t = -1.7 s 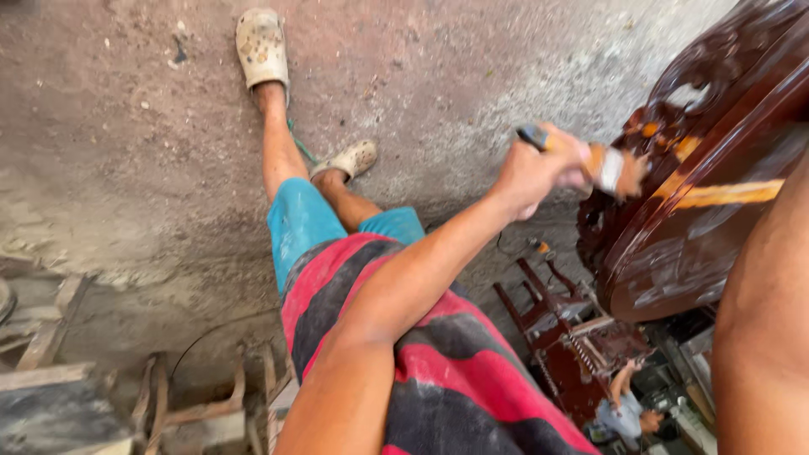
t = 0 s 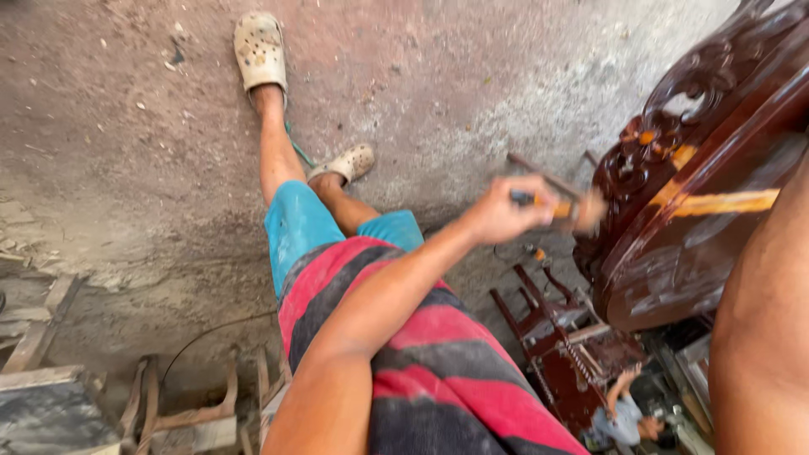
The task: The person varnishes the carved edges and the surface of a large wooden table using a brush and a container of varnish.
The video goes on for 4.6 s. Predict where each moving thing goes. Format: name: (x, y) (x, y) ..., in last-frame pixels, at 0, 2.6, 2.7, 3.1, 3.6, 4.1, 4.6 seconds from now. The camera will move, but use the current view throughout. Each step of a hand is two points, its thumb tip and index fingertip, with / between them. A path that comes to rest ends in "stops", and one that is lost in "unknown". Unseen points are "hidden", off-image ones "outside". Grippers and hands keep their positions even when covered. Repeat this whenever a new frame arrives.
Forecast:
paintbrush with orange and black handle: (560, 207) (607, 282) (583, 324) (602, 336) (647, 290) (652, 228) (635, 82)
left hand: (553, 206)/(555, 194) (582, 311)/(592, 309) (570, 333)/(591, 330) (590, 343)/(610, 348) (615, 308)/(634, 310) (622, 237)/(626, 226) (619, 100)/(627, 88)

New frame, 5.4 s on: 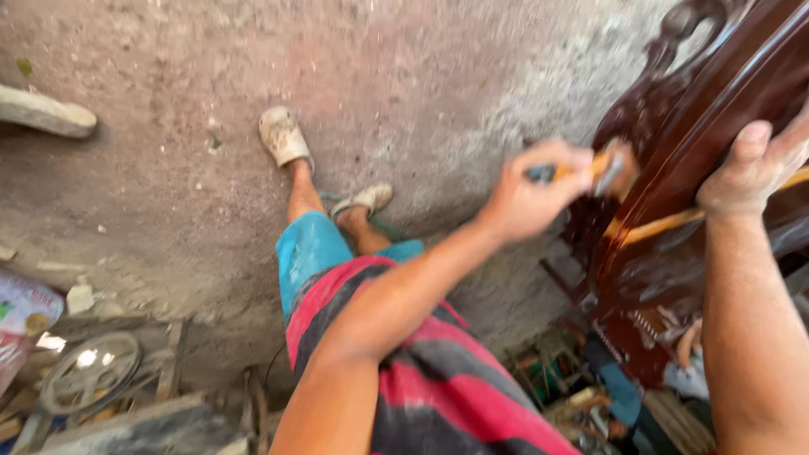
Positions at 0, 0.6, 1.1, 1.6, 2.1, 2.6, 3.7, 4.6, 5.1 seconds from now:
paintbrush with orange and black handle: (584, 169) (587, 201) (597, 121) (561, 177) (612, 139) (612, 169) (581, 165) (796, 204) (651, 250)
left hand: (580, 183)/(578, 171) (587, 196)/(584, 190) (577, 149)/(577, 140) (579, 163)/(574, 160) (613, 146)/(619, 142) (616, 209)/(615, 206) (580, 167)/(579, 157) (792, 247)/(797, 203) (687, 286)/(672, 247)
right hand: (757, 132)/(799, 74) (746, 140)/(805, 86) (754, 131)/(787, 76) (755, 157)/(763, 112) (769, 130)/(735, 81) (776, 129)/(749, 75) (774, 141)/(766, 93) (808, 126)/outside (614, 234)/(637, 241)

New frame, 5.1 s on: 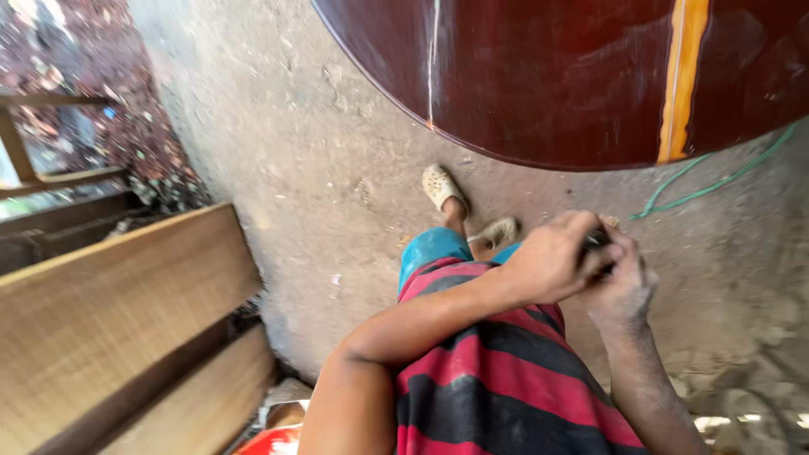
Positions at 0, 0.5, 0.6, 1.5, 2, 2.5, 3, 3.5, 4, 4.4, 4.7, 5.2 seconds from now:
paintbrush with orange and black handle: (598, 240) (631, 282) (610, 264) (584, 192) (582, 201) (613, 201) (656, 187) (657, 184) (630, 179) (625, 171) (634, 173) (621, 200)
left hand: (613, 255)/(599, 229) (578, 120)/(592, 55) (579, 110)/(594, 41) (585, 115)/(594, 51) (578, 122)/(592, 69) (573, 119)/(581, 55) (585, 117)/(592, 53) (586, 120)/(586, 52) (582, 115)/(583, 46) (574, 121)/(581, 54) (587, 118)/(588, 48) (580, 123)/(586, 57)
right hand: (585, 247)/(604, 225) (645, 278)/(642, 277) (622, 266)/(619, 266) (587, 190)/(586, 186) (575, 205)/(581, 203) (605, 202)/(609, 202) (651, 187)/(656, 185) (653, 179)/(657, 182) (625, 175)/(627, 181) (625, 167)/(635, 165) (631, 168)/(640, 175) (618, 199)/(616, 203)

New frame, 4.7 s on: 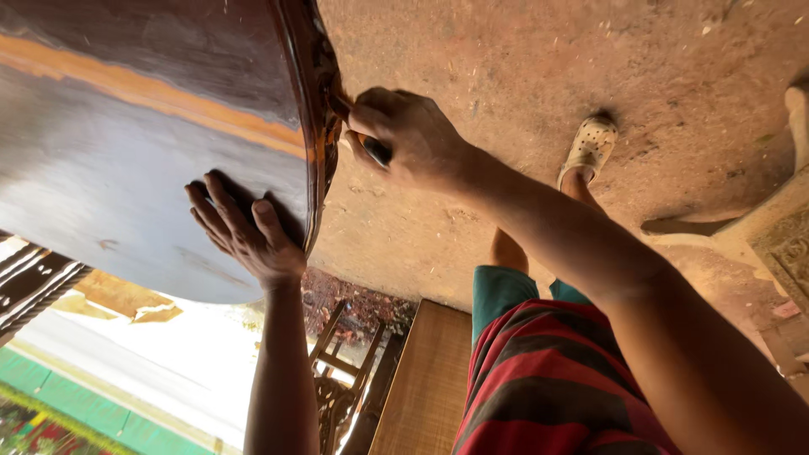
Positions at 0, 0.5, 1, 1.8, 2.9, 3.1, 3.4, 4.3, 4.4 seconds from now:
paintbrush with orange and black handle: (358, 129) (394, 147) (393, 100) outside (376, 204) (375, 222) (350, 272) (323, 247) (326, 249)
left hand: (253, 202)/(205, 174) (251, 216)/(208, 182) (253, 206)/(210, 176) (252, 209)/(206, 180) (248, 206)/(212, 174) (246, 196)/(204, 162) (250, 214)/(201, 175) (251, 235)/(209, 191) (254, 234)/(214, 192)
right hand: (351, 131)/(361, 123) (388, 154)/(393, 156) (388, 121)/(384, 114) (361, 6)/(371, 13) (386, 219)/(377, 210) (377, 232)/(369, 223) (358, 277)/(353, 268) (322, 251)/(331, 258) (320, 257)/(327, 262)

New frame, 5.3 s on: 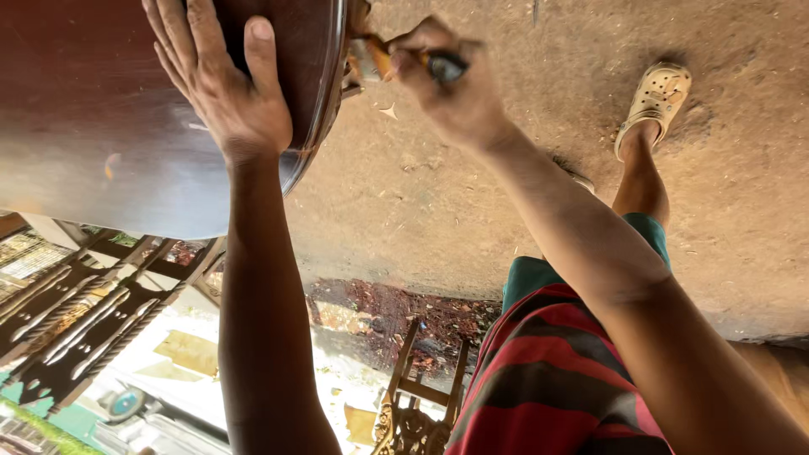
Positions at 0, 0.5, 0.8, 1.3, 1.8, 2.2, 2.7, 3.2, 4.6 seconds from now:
paintbrush with orange and black handle: (399, 61) (377, 42) (417, 69) (410, 95) (395, 88) outside (559, 17) outside (208, 158)
left hand: (254, 33)/outside (255, 44)/outside (255, 51)/outside (243, 39)/outside (245, 46)/outside (240, 47)/outside (238, 28)/outside (244, 55)/outside unknown
right hand: (392, 66)/(394, 70) (381, 5)/(382, 23) (427, 41)/(431, 39) (427, 90)/(424, 96) (413, 85)/(406, 89) (443, 1)/(435, 23) (576, 5)/(577, 8) (679, 55)/(680, 46) (194, 186)/(231, 181)

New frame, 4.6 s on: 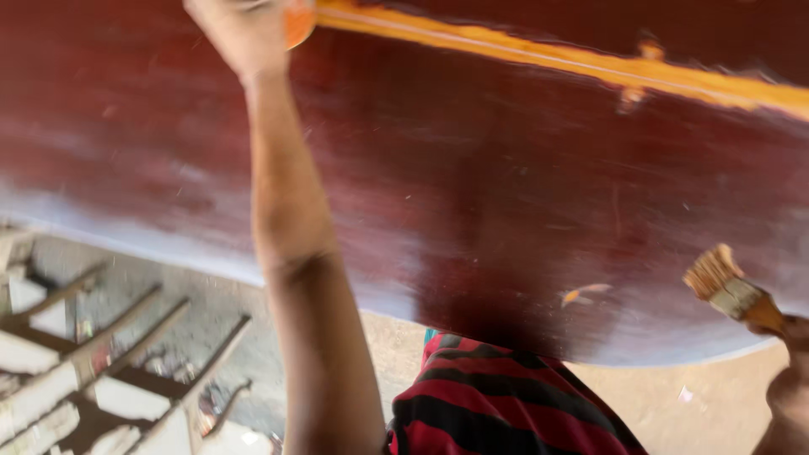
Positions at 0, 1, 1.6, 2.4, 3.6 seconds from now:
paintbrush with orange and black handle: (761, 311) outside outside outside outside
right hand: (795, 333)/(757, 329) outside outside outside outside

